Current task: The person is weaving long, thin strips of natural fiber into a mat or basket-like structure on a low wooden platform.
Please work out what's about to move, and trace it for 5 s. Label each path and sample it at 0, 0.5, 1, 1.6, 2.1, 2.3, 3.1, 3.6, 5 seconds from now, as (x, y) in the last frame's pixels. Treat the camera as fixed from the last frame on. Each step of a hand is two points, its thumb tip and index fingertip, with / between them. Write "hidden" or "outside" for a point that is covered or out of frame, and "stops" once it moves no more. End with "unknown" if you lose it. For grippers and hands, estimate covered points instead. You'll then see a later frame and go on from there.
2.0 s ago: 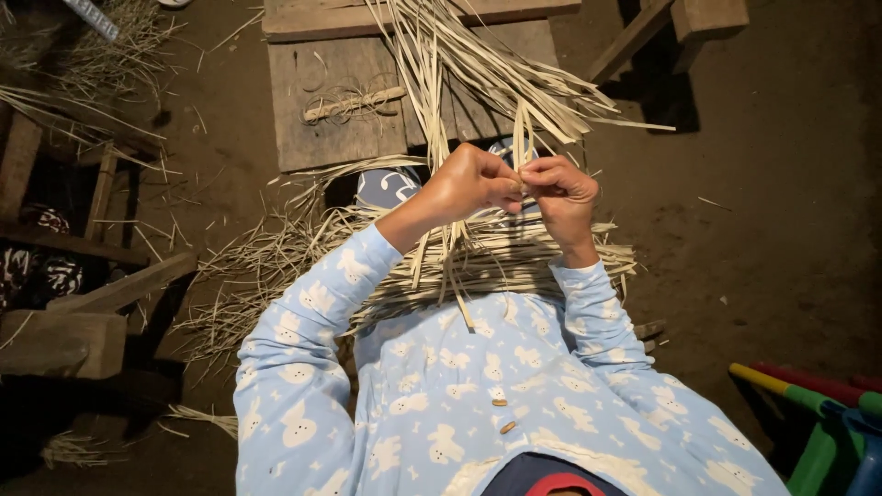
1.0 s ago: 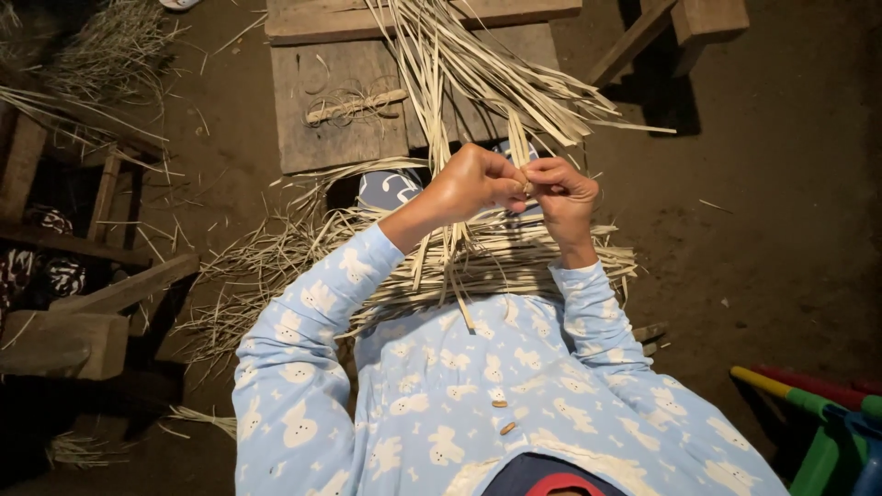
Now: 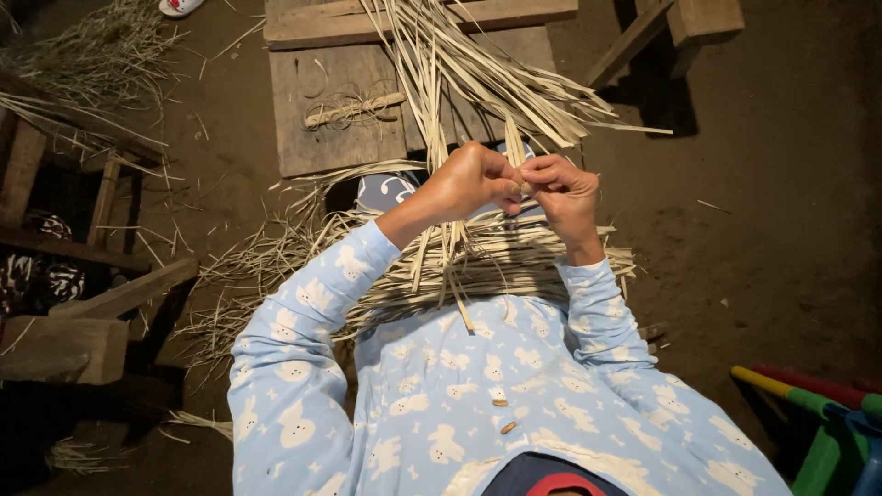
small folded bunch of fiber strips: (517, 157) (518, 152) (520, 147) (520, 143) (524, 151) (517, 144) (516, 133) (544, 136) (551, 126)
left hand: (520, 192)/(524, 191) (518, 187)/(524, 188) (516, 183)/(524, 180) (517, 180)/(525, 177) (525, 168)/(531, 167) (522, 166)/(526, 165) (516, 144)/(518, 148) (546, 140)/(548, 137) (520, 135)/(522, 139)
right hand: (517, 185)/(525, 178) (517, 183)/(527, 174) (518, 179)/(526, 171) (518, 172)/(527, 168) (522, 161)/(531, 153) (519, 160)/(528, 156) (500, 167)/(518, 134) (560, 141)/(557, 134) (597, 114)/(594, 114)

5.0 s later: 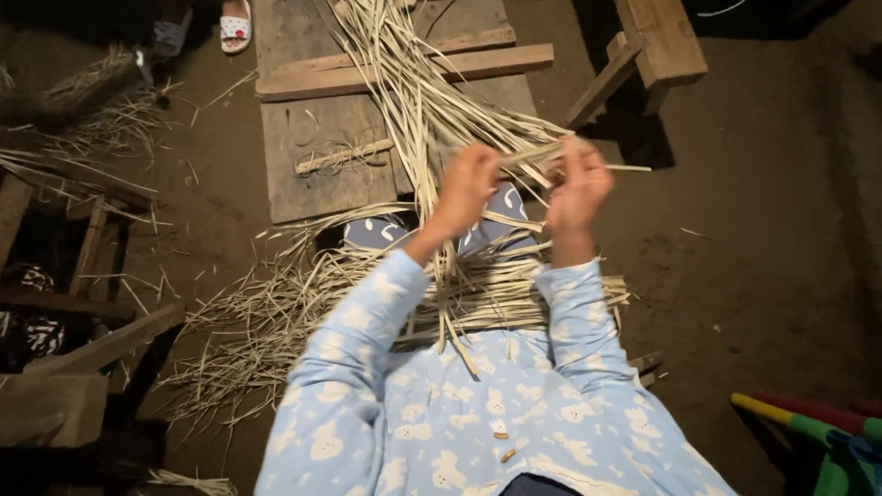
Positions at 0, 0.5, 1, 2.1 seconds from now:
small folded bunch of fiber strips: (531, 154) (582, 153) (516, 171) (504, 174)
left hand: (502, 163)/(505, 167) (355, 126)/(324, 102) (512, 177)/(516, 169) (497, 180)/(499, 175)
right hand: (573, 142)/(570, 142) (582, 156)/(591, 150) (516, 177)/(516, 165) (502, 186)/(506, 172)

